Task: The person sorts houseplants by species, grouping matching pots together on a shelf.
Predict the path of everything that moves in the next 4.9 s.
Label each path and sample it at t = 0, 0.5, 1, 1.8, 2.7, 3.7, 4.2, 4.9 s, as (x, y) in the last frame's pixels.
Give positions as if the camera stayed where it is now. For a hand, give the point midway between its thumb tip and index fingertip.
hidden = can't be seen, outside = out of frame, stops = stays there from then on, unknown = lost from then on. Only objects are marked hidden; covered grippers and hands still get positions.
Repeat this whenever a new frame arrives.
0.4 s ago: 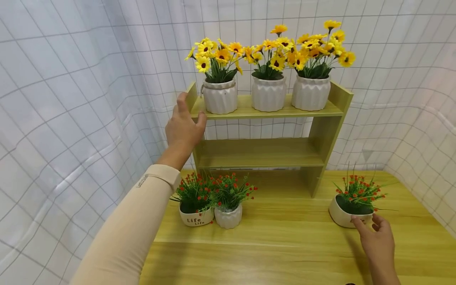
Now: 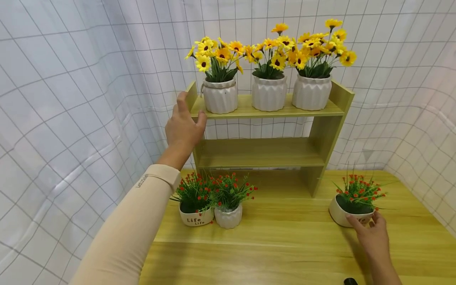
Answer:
red-flowered plant in oval "Life" pot: (354, 207) (350, 203) (347, 201) (356, 191) (340, 175) (311, 155) (305, 148) (302, 143)
right hand: (356, 211) (346, 204) (344, 203) (351, 195) (336, 180) (306, 159) (300, 152) (297, 145)

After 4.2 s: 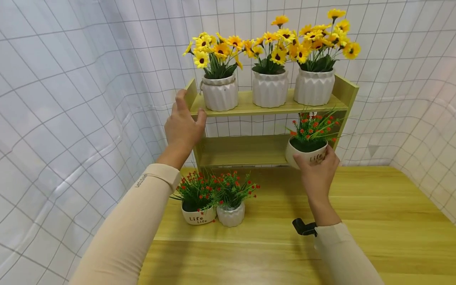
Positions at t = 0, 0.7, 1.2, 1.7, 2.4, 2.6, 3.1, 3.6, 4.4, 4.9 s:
red-flowered plant in oval "Life" pot: (308, 145) (304, 140) (305, 138) stops
right hand: (303, 149) (300, 142) (301, 142) (299, 138) (288, 162) (277, 174) (251, 200) (232, 208) (226, 206) (228, 202)

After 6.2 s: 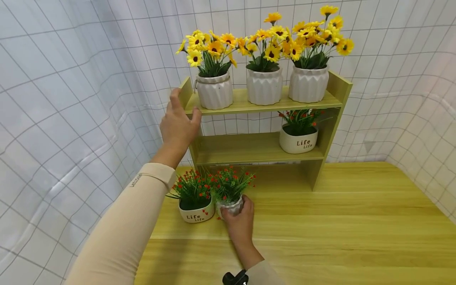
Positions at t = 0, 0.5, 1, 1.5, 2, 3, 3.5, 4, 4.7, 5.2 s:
red-flowered plant in round ribbed white pot: (229, 196) (230, 195) (233, 193) (242, 187) (251, 173) (261, 144) (259, 139) (258, 136) stops
right hand: (225, 201) (225, 201) (228, 199) (235, 193) (245, 180) (256, 148) (254, 144) (252, 140) (253, 143) (230, 181)

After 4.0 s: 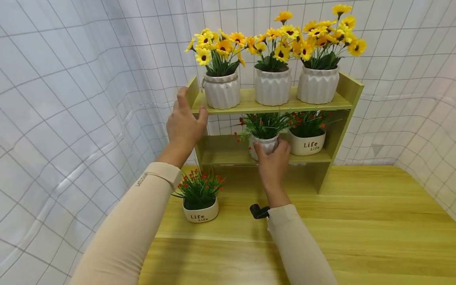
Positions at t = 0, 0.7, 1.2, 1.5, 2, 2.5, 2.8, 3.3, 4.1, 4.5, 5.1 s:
red-flowered plant in oval "Life" pot: (200, 199) (200, 199) (200, 199) (200, 199) (200, 199) (198, 199) (198, 198) (199, 198) (203, 197) (204, 198) (218, 195)
right hand: (258, 141) (259, 143) (236, 181) (218, 198) (203, 206) (197, 204) (197, 201) (200, 200) (203, 198) (204, 198) (221, 197)

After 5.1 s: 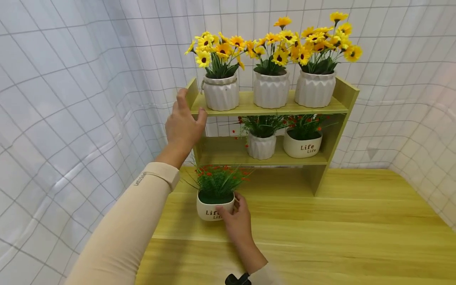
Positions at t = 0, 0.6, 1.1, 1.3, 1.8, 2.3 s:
red-flowered plant in oval "Life" pot: (216, 196) (231, 184) (237, 163) (232, 159) (228, 149) (225, 143)
right hand: (218, 198) (234, 187) (240, 168) (237, 163) (230, 152) (226, 146)

